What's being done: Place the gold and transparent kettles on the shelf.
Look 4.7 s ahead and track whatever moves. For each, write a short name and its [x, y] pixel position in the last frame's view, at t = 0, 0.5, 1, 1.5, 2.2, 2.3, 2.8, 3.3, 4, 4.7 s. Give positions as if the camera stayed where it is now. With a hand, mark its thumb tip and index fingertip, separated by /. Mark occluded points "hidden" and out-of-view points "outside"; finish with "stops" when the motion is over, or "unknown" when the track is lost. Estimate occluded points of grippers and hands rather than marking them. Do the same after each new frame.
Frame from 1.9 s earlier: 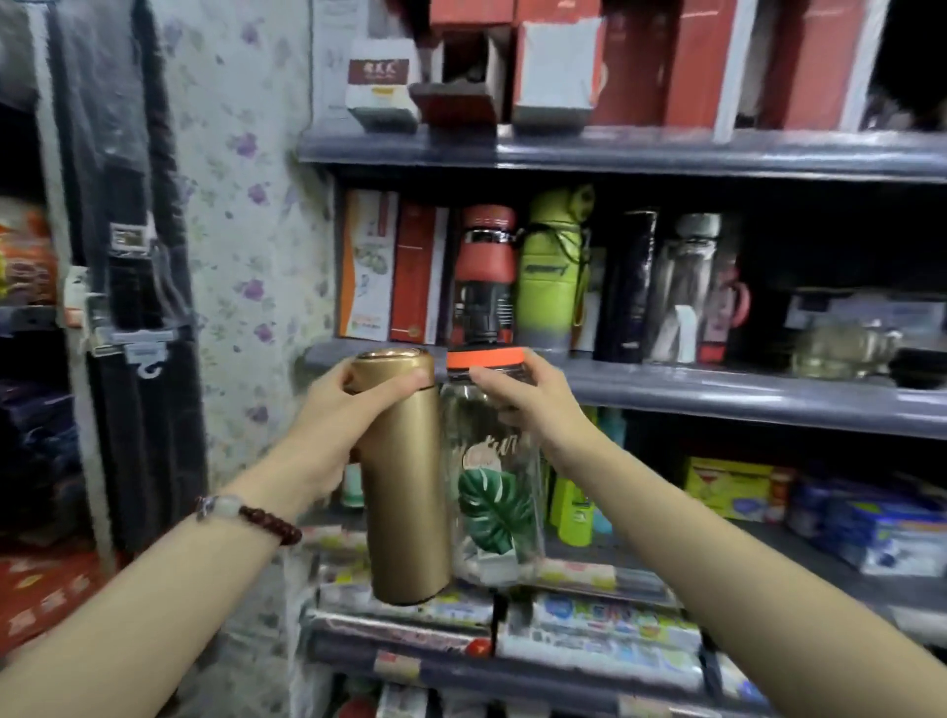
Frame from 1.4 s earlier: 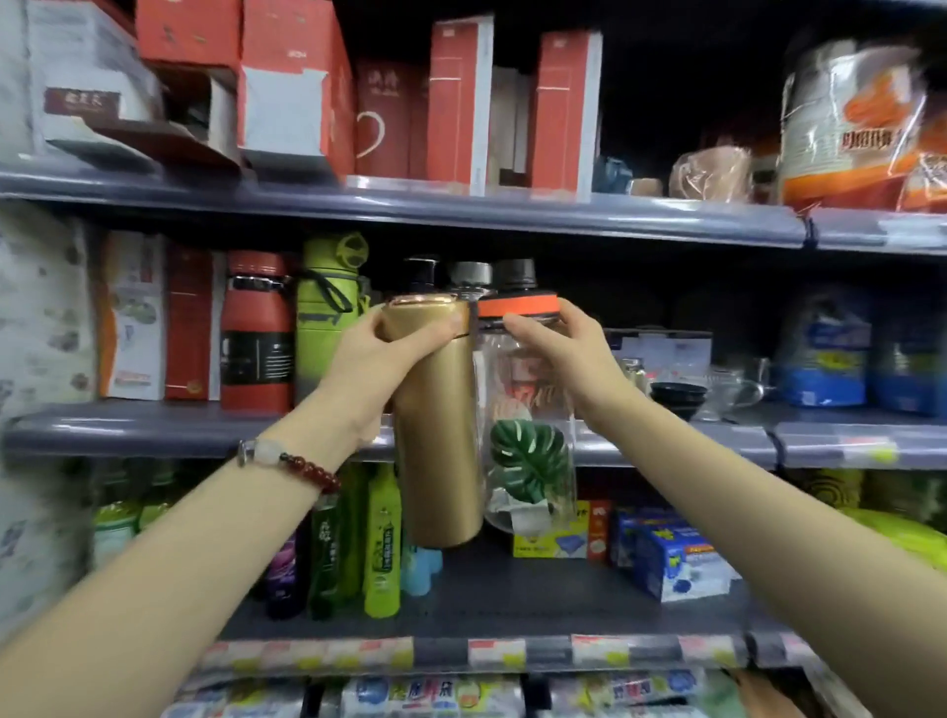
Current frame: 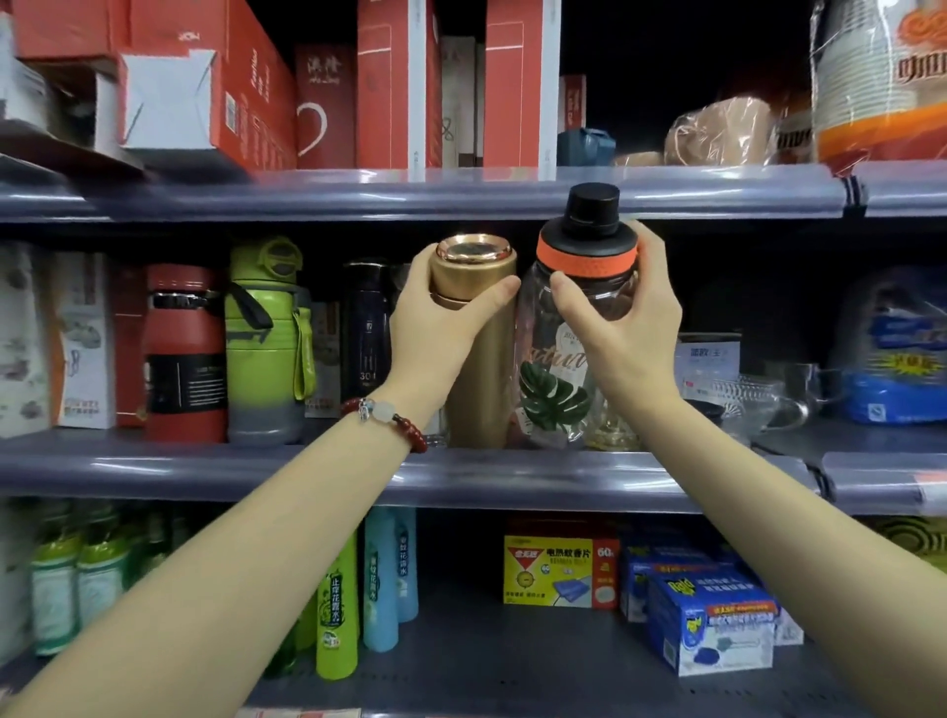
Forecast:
gold thermos: [476, 343] [490, 348] [491, 343] [500, 346] [489, 350] [489, 349] [487, 347] [489, 350] stops
clear leaf-print bottle with orange lid: [570, 333] [582, 346] [580, 335] [589, 338] [588, 343] [585, 342] [560, 348] stops
left hand: [517, 280]/[470, 249] [538, 300]/[488, 252] [541, 280]/[495, 245] [549, 276]/[512, 256] [529, 268]/[493, 258] [529, 268]/[493, 257] [519, 288]/[484, 264] [516, 299]/[481, 275] [522, 348]/[472, 323] [522, 416]/[471, 390]
right hand: [558, 275]/[603, 228] [574, 304]/[629, 258] [572, 278]/[609, 250] [597, 276]/[624, 259] [614, 268]/[629, 274] [606, 264]/[626, 272] [550, 273]/[559, 278] [534, 312]/[584, 275] [540, 332]/[591, 281] [543, 337]/[571, 296]

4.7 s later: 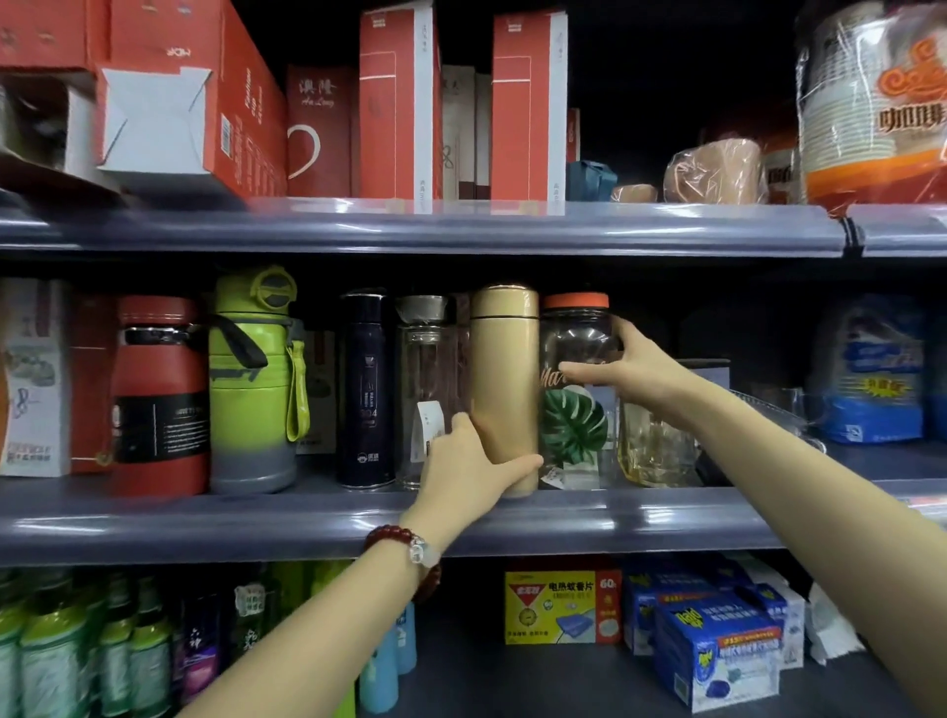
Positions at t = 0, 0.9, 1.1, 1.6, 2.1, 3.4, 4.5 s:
navy thermos: [365, 389] [365, 389] [365, 389] [365, 389] [365, 389] [357, 384] [340, 387]
left hand: [539, 455]/[480, 427] [543, 461]/[480, 418] [528, 473]/[492, 420] [533, 476]/[482, 434] [535, 467]/[473, 405] [384, 441]/[344, 395] [365, 443]/[311, 378]
right hand: [558, 373]/[580, 329] [560, 378]/[594, 326] [558, 385]/[632, 320] [560, 408]/[615, 341] [568, 411]/[612, 309] [391, 430]/[458, 392] [386, 417]/[424, 397]

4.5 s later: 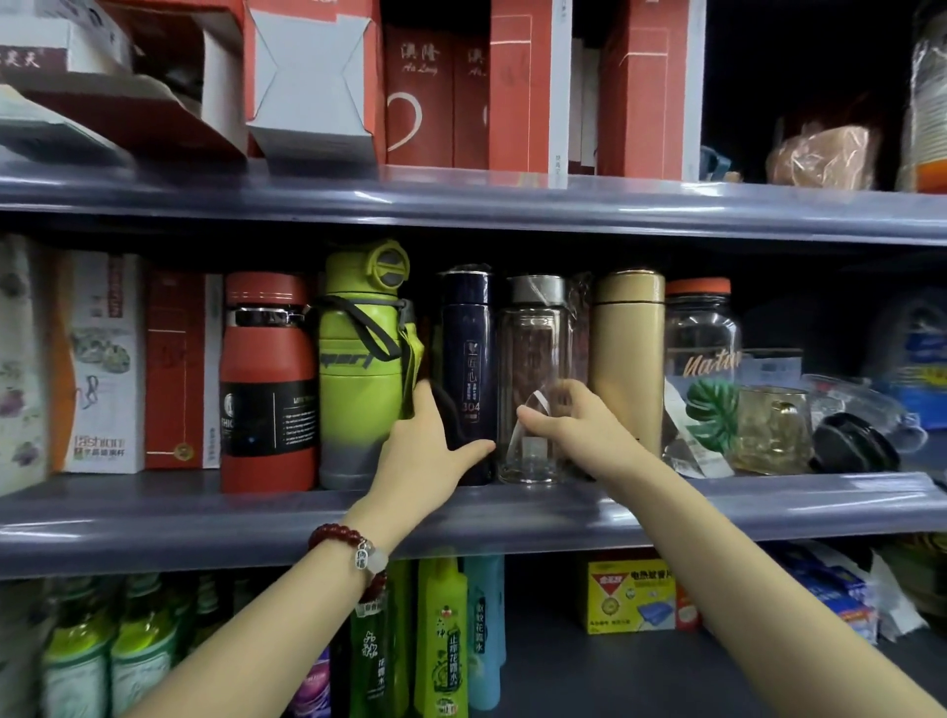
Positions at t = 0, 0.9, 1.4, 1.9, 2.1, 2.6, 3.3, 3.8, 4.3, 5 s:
clear glass bottle with silver lid: [534, 379] [542, 381] [553, 381] stops
red thermos with black label: [269, 383] [269, 383] [269, 383] [269, 383] [269, 383] [265, 381] [225, 382] [155, 384] [167, 381] [182, 376]
lime green sport bottle: [363, 367] [363, 367] [363, 367] [363, 367] [363, 367] [357, 364] [312, 369] [243, 367] [254, 365] [285, 359]
left hand: [493, 434]/[422, 366] [502, 443]/[428, 364] [504, 450]/[440, 368] [314, 354]/[306, 345] [263, 388]/[207, 357] [283, 444]/[275, 371] [271, 438]/[235, 358] [196, 468]/[204, 374] [226, 464]/[219, 374] [268, 460]/[264, 386]
right hand: [515, 406]/[537, 386] [506, 435]/[556, 403] [520, 440]/[563, 405] [504, 414]/[542, 337] [352, 450]/[411, 396] [316, 422]/[397, 384] [295, 422]/[357, 377] [244, 433]/[307, 379] [266, 434]/[328, 387] [322, 432]/[380, 390]

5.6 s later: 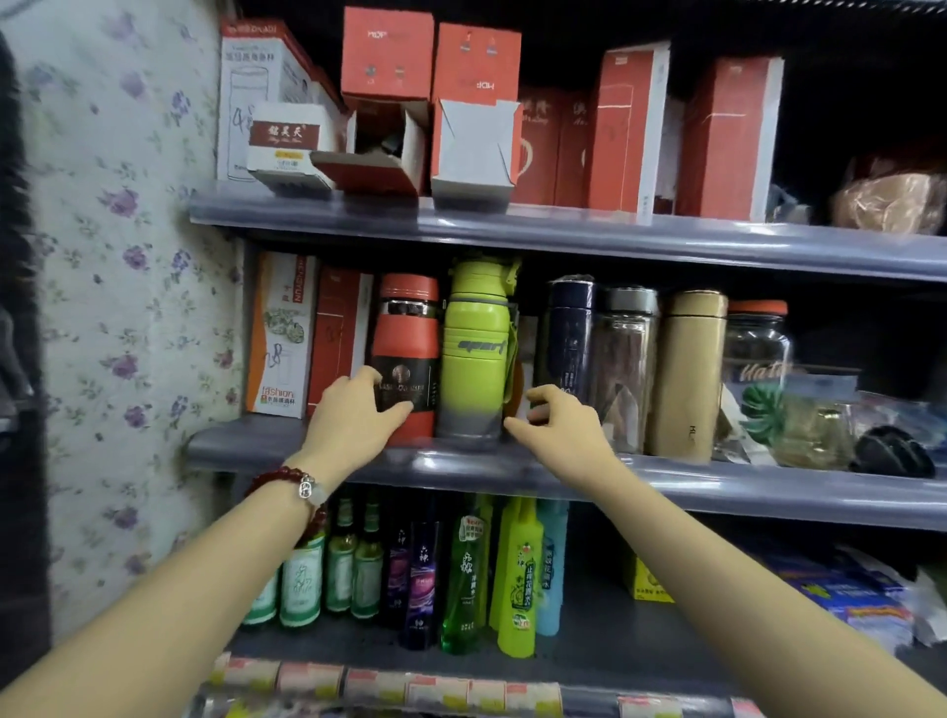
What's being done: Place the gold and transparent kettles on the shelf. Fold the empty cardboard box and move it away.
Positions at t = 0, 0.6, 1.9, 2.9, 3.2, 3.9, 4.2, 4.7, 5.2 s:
left hand: [411, 399]/[381, 376] [221, 635]/[196, 609] unknown
right hand: [506, 415]/[525, 389] [286, 618]/[291, 593] unknown

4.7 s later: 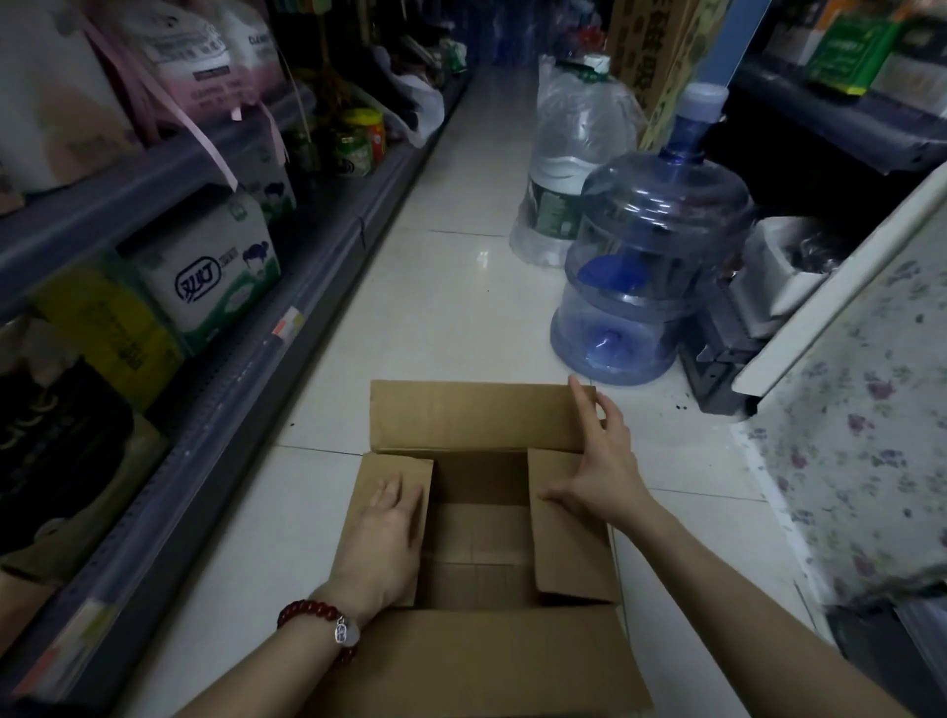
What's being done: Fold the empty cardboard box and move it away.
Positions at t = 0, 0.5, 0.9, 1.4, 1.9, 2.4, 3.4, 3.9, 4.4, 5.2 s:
brown cardboard box: [481, 540] [478, 546] [478, 554] [465, 576] [461, 594] [463, 619] [467, 570] [485, 456] hidden hidden
left hand: [423, 518]/[422, 459] [423, 536]/[422, 471] [423, 540]/[420, 467] [435, 519]/[431, 494] [434, 524]/[427, 497] [436, 539]/[424, 520] [425, 540]/[398, 484] [410, 458]/[383, 383] unknown
right hand: [533, 487]/[575, 374] [532, 475]/[590, 369] [552, 489]/[575, 428] [544, 531]/[566, 479] [545, 667]/[555, 551] [535, 696]/[542, 572] [526, 530]/[552, 481] [603, 455]/[631, 393] unknown

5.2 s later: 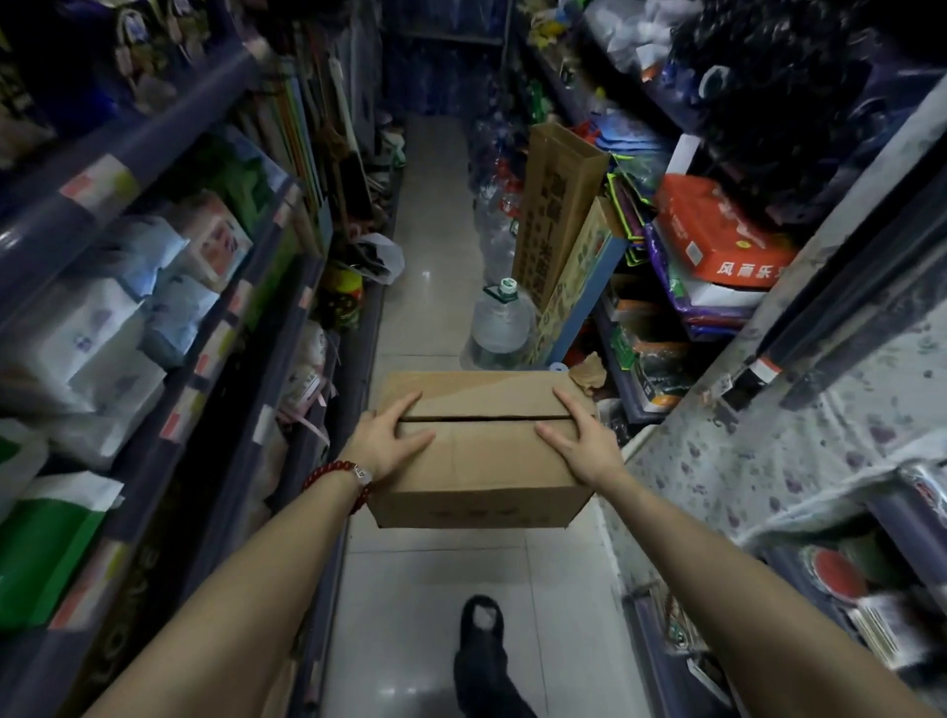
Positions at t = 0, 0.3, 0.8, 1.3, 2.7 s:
brown cardboard box: [478, 444] [465, 352] [442, 261] [432, 216] [423, 350]
left hand: [433, 429]/[417, 386] [429, 338]/[412, 310] [412, 253]/[400, 232] [410, 212]/[402, 199] [409, 350]/[401, 340]
right hand: [539, 422]/[556, 389] [514, 331]/[524, 308] [477, 247]/[490, 232] [452, 208]/[473, 200] [437, 349]/[449, 337]

